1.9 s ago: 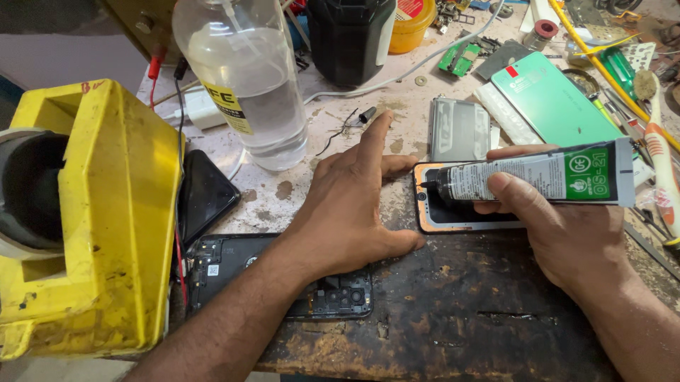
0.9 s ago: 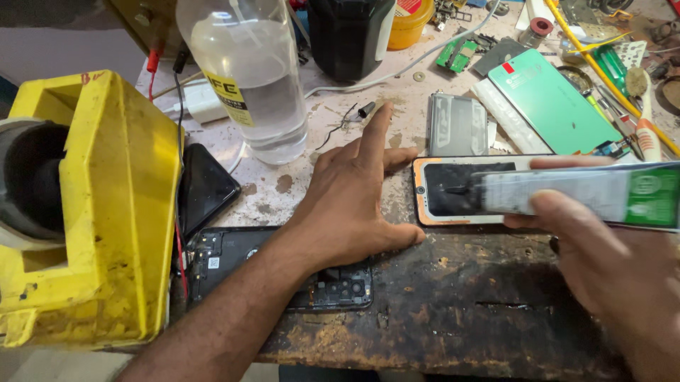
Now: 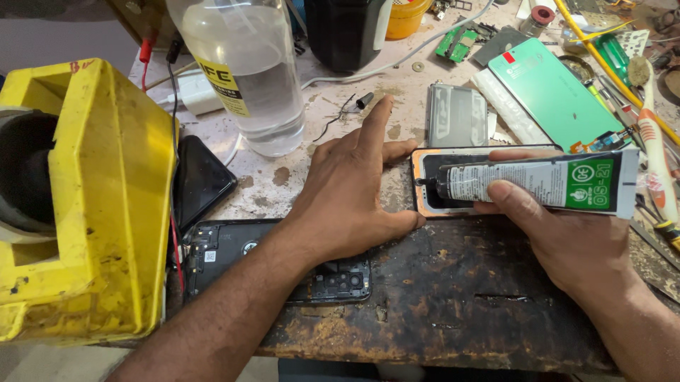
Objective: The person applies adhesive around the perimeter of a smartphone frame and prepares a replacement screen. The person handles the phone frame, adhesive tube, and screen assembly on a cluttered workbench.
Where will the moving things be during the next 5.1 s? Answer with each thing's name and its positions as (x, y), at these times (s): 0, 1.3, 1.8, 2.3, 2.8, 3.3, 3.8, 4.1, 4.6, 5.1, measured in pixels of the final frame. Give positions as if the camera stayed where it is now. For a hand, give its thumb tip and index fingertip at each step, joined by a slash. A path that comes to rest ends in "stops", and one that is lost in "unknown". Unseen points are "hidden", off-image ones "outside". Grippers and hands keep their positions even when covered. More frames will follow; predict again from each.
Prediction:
white and green adhesive tube: (537, 183) (539, 187) (539, 188) (539, 189) (542, 193) (542, 195) (542, 191) (544, 196) (567, 178) (542, 199)
left hand: (412, 222)/(378, 95) (410, 224)/(378, 99) (411, 225)/(379, 98) (412, 230)/(379, 98) (414, 234)/(382, 97) (413, 235)/(381, 99) (414, 234)/(382, 99) (415, 235)/(383, 99) (428, 250)/(389, 98) (428, 250)/(389, 100)
right hand: (497, 187)/(498, 160) (501, 193)/(498, 172) (501, 193)/(502, 174) (500, 195)/(502, 175) (502, 200)/(500, 180) (502, 201)/(499, 181) (502, 196)/(503, 176) (502, 200)/(502, 181) (542, 182)/(530, 153) (501, 204)/(500, 181)

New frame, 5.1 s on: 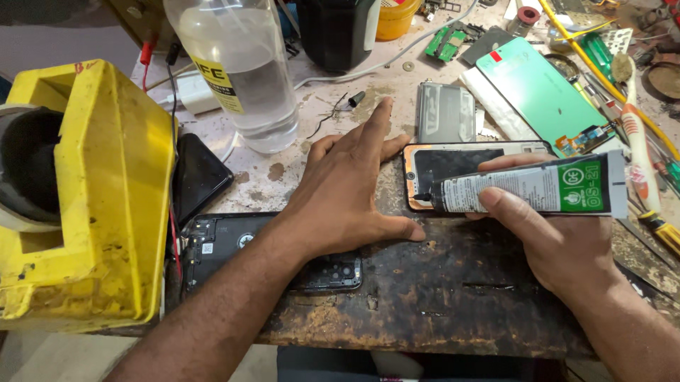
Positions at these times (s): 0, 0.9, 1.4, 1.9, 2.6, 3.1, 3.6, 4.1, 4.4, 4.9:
white and green adhesive tube: (529, 189) (546, 185) outside (564, 170) (539, 180) (537, 178) (542, 178) stops
smartphone frame with orange edging: (478, 176) (482, 175) (496, 176) (503, 180) (486, 174) stops
left hand: (420, 241)/(379, 96) (423, 244)/(383, 97) (438, 228)/(405, 69) (460, 248)/(390, 68) (451, 244)/(377, 75) stops
right hand: (489, 194)/(488, 173) (513, 190)/(506, 163) (676, 181)/(659, 151) (528, 173)/(534, 136) (493, 184)/(507, 149) (491, 180)/(505, 148) (496, 179)/(509, 146) stops

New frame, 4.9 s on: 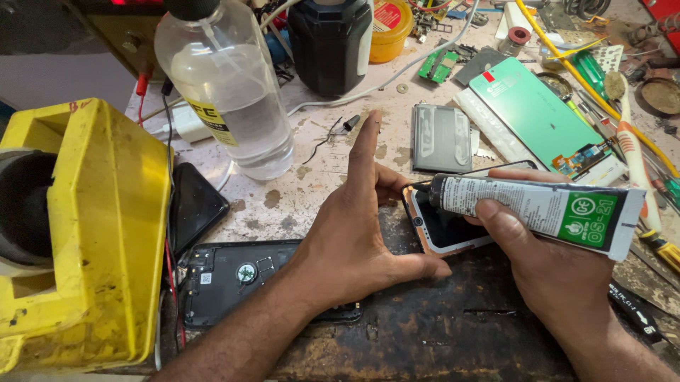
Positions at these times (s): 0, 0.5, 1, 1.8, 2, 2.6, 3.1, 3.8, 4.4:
white and green adhesive tube: (533, 208) (537, 210) (542, 210) (546, 210) (544, 209) (555, 209) (566, 206) (614, 190) (580, 152)
smartphone frame with orange edging: (476, 208) (476, 207) (479, 208) (479, 209) (478, 209) (483, 209) (482, 210) (424, 194) (442, 191)
left hand: (447, 276)/(362, 113) (448, 273)/(363, 113) (449, 273)/(364, 111) (450, 274)/(364, 111) (449, 273)/(364, 112) (451, 273)/(365, 113) (453, 274)/(364, 115) (369, 138)/(331, 66) (386, 98)/(382, 82)
right hand: (489, 208)/(500, 177) (491, 208)/(502, 177) (496, 206)/(505, 176) (500, 207)/(512, 176) (497, 207)/(509, 177) (507, 205)/(517, 176) (517, 200)/(530, 175) (585, 179)/(587, 146) (520, 157)/(542, 118)

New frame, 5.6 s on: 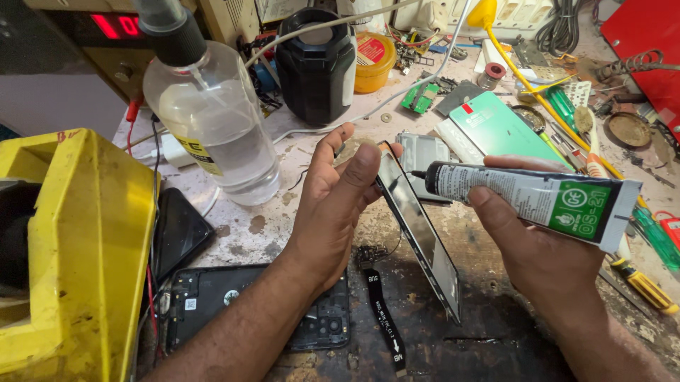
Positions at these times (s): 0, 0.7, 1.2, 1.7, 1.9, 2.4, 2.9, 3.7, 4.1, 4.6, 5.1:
white and green adhesive tube: (529, 197) (524, 201) (523, 208) (524, 216) (526, 219) (523, 232) (535, 229) (534, 234) (535, 241) (541, 253) (546, 264)
right hand: (476, 195)/(493, 166) (474, 199)/(488, 169) (473, 205)/(487, 177) (475, 211)/(487, 183) (478, 215)/(486, 188) (481, 229)/(494, 200) (486, 227)/(499, 196) (485, 232)/(496, 200) (486, 238)/(499, 209) (492, 250)/(501, 221) (496, 260)/(506, 231)

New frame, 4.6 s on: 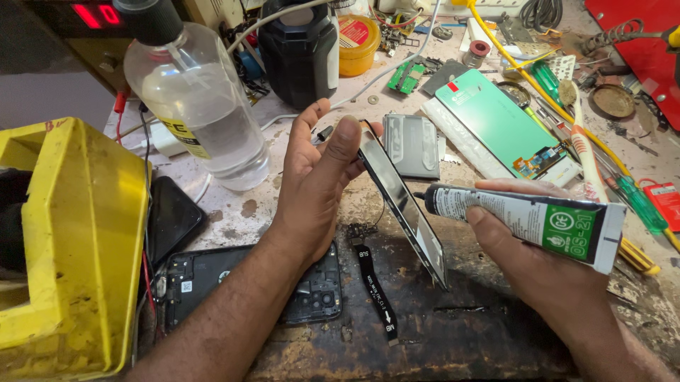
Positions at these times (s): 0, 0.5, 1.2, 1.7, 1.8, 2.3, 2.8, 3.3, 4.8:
white and green adhesive tube: (523, 218) (528, 228) (529, 222) (530, 227) (532, 228) (537, 235) (544, 244) (554, 249) (558, 264)
right hand: (475, 218)/(484, 190) (480, 227)/(489, 199) (483, 220)/(495, 191) (484, 225)/(496, 196) (486, 227)/(496, 198) (490, 234)/(500, 206) (498, 242)/(507, 213) (504, 246)/(515, 219) (511, 261)/(520, 232)

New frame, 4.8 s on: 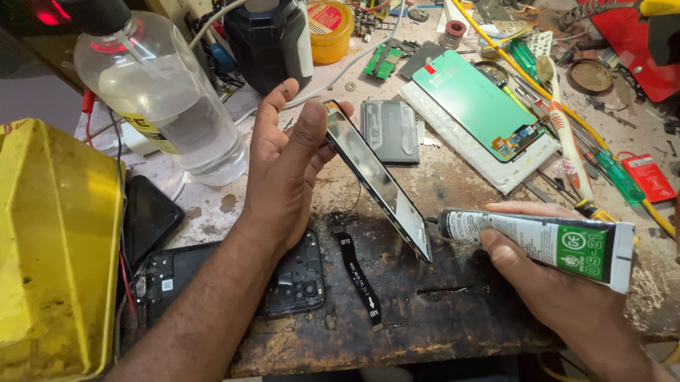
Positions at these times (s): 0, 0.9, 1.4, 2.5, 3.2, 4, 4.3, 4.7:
white and green adhesive tube: (534, 240) (550, 219) (533, 207) (552, 208) (535, 199) (538, 211) (538, 216) (541, 219)
smartphone frame with orange edging: (379, 181) (379, 175) (383, 174) (415, 175) (409, 172) (405, 175) stops
left hand: (308, 112)/(298, 84) (321, 123)/(295, 69) (317, 120)/(295, 71) (406, 226)/(313, 66) (411, 227)/(302, 59) (409, 234)/(295, 73) (407, 236)/(297, 76) (408, 241)/(309, 80)
right hand: (489, 240)/(497, 211) (504, 215)/(511, 197) (487, 206)/(501, 180) (511, 202)/(519, 179) (496, 195)/(506, 173) (494, 203)/(507, 183) (494, 209)/(505, 190) (497, 210)/(509, 190)

